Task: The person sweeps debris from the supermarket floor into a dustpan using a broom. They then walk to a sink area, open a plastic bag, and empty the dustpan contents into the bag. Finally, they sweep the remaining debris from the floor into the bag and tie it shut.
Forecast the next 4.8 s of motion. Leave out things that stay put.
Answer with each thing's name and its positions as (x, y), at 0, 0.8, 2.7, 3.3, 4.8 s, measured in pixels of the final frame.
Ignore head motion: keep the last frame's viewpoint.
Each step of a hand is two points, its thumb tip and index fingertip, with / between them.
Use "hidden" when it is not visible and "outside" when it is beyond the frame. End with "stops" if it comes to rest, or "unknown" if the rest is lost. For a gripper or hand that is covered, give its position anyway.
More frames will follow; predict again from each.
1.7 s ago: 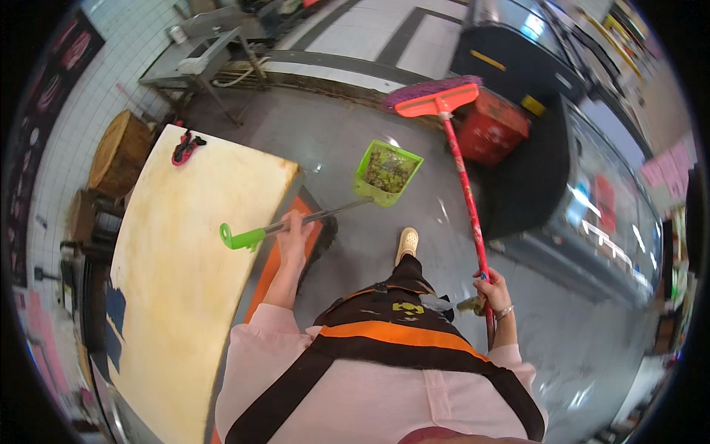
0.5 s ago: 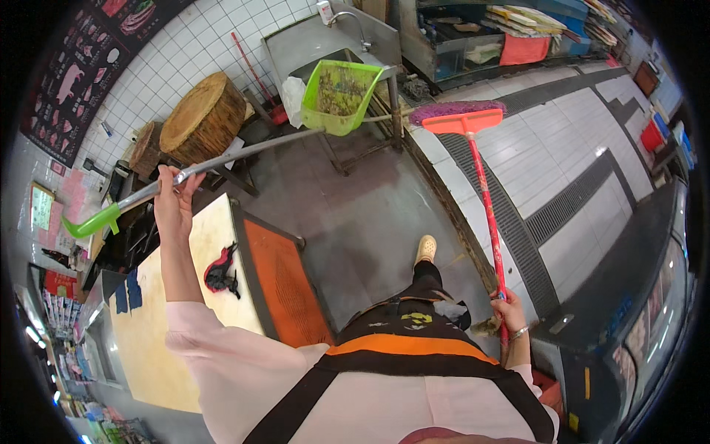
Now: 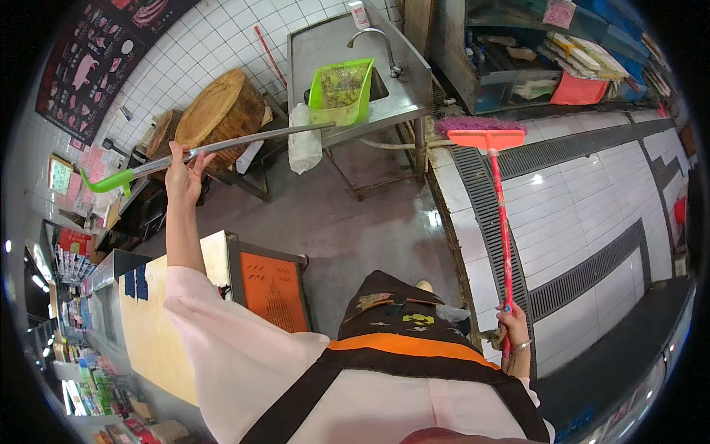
green long-handled dustpan: (339, 98) (310, 66) (544, 127) (527, 158) (387, 89)
red broom with purple bristles: (501, 216) (473, 167) (533, 173) (532, 194) (405, 101)
olive-brown rag: (493, 336) (482, 290) (519, 220) hidden (325, 116)
left hand: (173, 141)/(188, 149) (205, 103)/(219, 113) (491, 143)/(486, 145) (518, 168)/(510, 167) (314, 138)/(291, 137)
right hand: (499, 315)/(499, 309) (481, 268)/(482, 264) (522, 206)/(520, 208) (512, 244)/(514, 246) (299, 117)/(316, 125)

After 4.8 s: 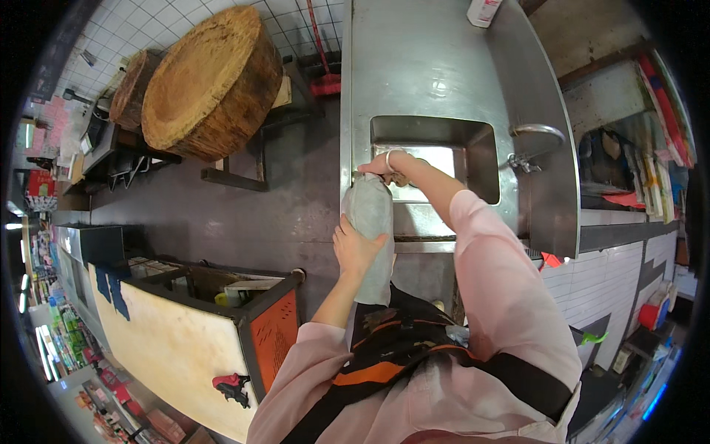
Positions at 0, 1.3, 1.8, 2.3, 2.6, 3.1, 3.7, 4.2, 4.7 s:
bottle wrapped in a white plastic bag: (369, 228) (517, 245) (506, 225) (486, 219) (490, 226) (504, 235) (500, 233) (499, 232) (501, 243)
olive-brown rag: (396, 178) hidden hidden (517, 238) (504, 217) hidden hidden hidden hidden
left hand: (382, 238)/(343, 216) (478, 259)/(500, 201) (482, 239)/(494, 195) (469, 243)/(476, 189) (467, 267)/(473, 192) (490, 223)/(492, 212) (490, 207)/(489, 208) (480, 205)/(474, 212) (487, 239)/(500, 202)
right hand: (357, 170)/(375, 178) (546, 224)/(556, 243) (522, 222)/(542, 231) (532, 213)/(531, 224) (515, 199)/(519, 198) (507, 229)/(519, 230) (519, 206)/(513, 221) (517, 208)/(521, 217) (509, 222)/(525, 231)

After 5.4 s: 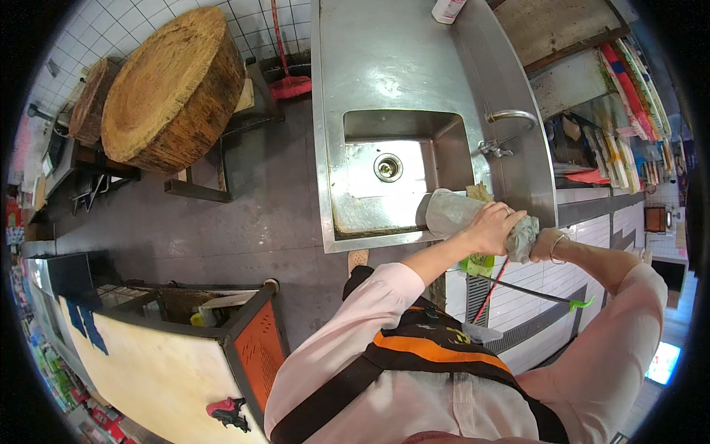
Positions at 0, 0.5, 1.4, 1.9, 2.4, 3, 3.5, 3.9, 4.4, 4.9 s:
green long-handled dustpan: (478, 264) (478, 264) (478, 264) (478, 264) (478, 264) (478, 264) (478, 264) (478, 264) (489, 254) (507, 245)
bottle wrapped in a white plastic bag: (472, 220) (475, 201) (489, 201) (488, 204) (477, 212) (492, 219) (501, 224) (518, 256) (497, 269) (482, 251)
small black bottle cap: hidden hidden hidden hidden hidden (533, 228) (557, 273) (567, 296) hidden hidden
left hand: (506, 251)/(524, 210) (505, 224)/(511, 186) (486, 219)/(497, 174) (479, 228)/(493, 165) (454, 219)/(472, 183) (464, 227)/(481, 191) (473, 230)/(487, 196) (512, 275)/(517, 241) (493, 278)/(499, 259) (484, 254)/(483, 241)
right hand: (532, 258)/(539, 251) (536, 207)/(538, 204) (516, 185)/(521, 207) (508, 209)/(521, 200) (515, 225)/(519, 222) (524, 240)/(540, 227) (537, 242)/(545, 228) (567, 298)/(567, 289) (539, 286)/(534, 291) (538, 286)/(539, 291)

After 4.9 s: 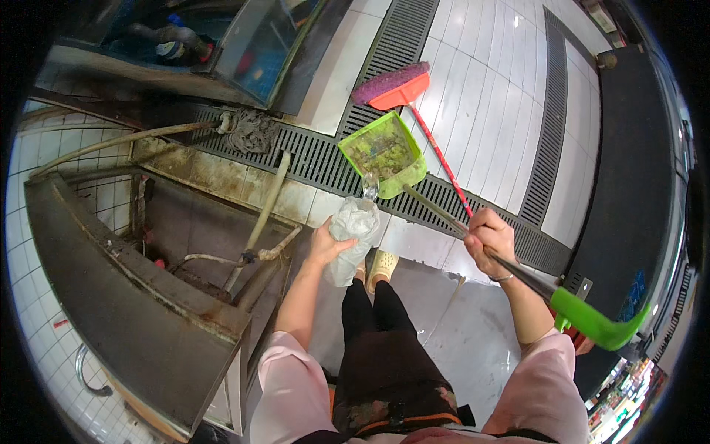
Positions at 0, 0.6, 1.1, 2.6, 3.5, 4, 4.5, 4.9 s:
green long-handled dustpan: (384, 155) (380, 144) (379, 142) (384, 153) (365, 153) (374, 154) (379, 150) (372, 155)
bottle wrapped in a white plastic bag: (352, 235) (348, 205) (350, 213) (360, 222) (358, 216) (357, 213) (356, 211) (361, 221)
left hand: (356, 241)/(342, 217) (351, 213)/(336, 195) (354, 221)/(340, 207) (362, 228)/(350, 220) (359, 221)/(346, 214) (356, 219)/(343, 211) (356, 216)/(341, 210) (362, 224)/(352, 218)
right hand: (464, 236)/(474, 241) (458, 234)/(470, 218) (466, 251)/(473, 225) (367, 67)/(405, 69) (486, 262)/(490, 255) (494, 297)/(492, 296) (486, 268)/(488, 262) (467, 171)/(480, 166)

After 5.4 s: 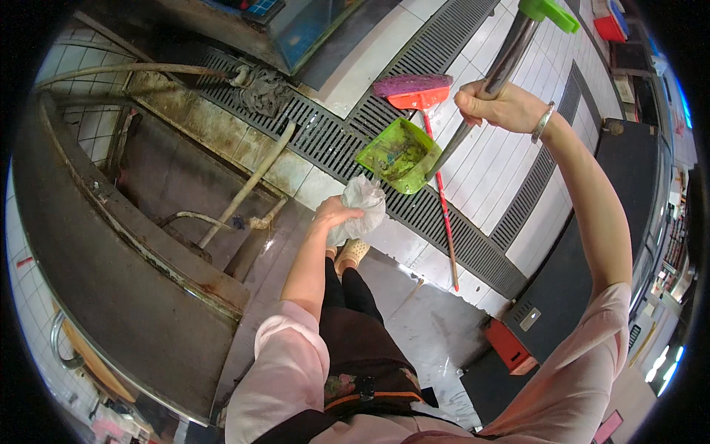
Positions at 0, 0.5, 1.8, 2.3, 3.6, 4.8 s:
green long-handled dustpan: (401, 157) (387, 148) (401, 149) stops
red broom with purple bristles: (439, 181) (439, 181) (437, 163) (500, 208) (368, 234) (389, 233)
bottle wrapped in a white plastic bag: (358, 209) (358, 204) (353, 159) (348, 132) (335, 144) (318, 146)
left hand: (361, 215)/(349, 207) (360, 209)/(344, 201) (355, 164)/(349, 154) (353, 142)/(340, 124) (345, 155)/(336, 135) (336, 164)/(328, 141)
right hand: (454, 98)/(473, 119) (482, 202)/(488, 205) (443, 223)/(447, 220) (507, 301)/(508, 300) (389, 328)/(394, 324) (397, 329)/(402, 327)

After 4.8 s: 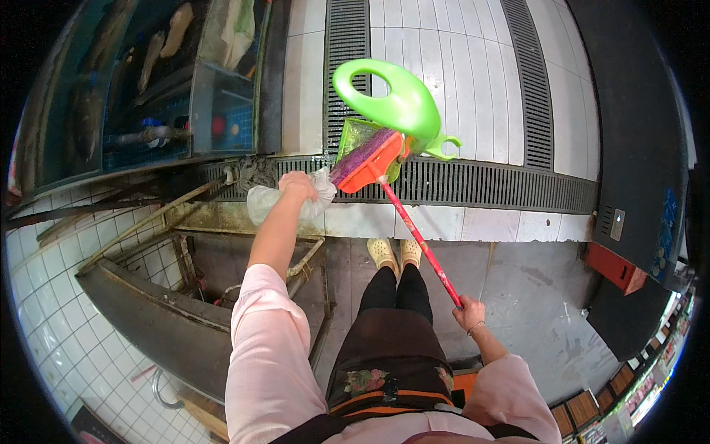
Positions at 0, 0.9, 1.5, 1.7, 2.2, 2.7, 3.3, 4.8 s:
red broom with purple bristles: (408, 223) (405, 238) (393, 240) (388, 224) (380, 225) (379, 225) (397, 228) (404, 256)
bottle wrapped in a white plastic bag: (294, 196) (324, 189) (296, 224) (296, 250) (306, 252) (305, 260) (327, 329) (208, 400)
left hand: (314, 200)/(301, 186) (331, 195)/(316, 185) (303, 225)/(288, 223) (301, 254)/(291, 246) (314, 265)/(298, 255) (321, 271)/(305, 262) (333, 343)/(321, 333) (224, 410)/(204, 414)
right hand: (458, 308)/(461, 305) (460, 313)/(464, 310) (418, 278)/(426, 276) (396, 246)/(406, 246) (388, 247)/(397, 252) (392, 252)/(398, 261) (415, 250)/(416, 254) (437, 308)/(435, 293)

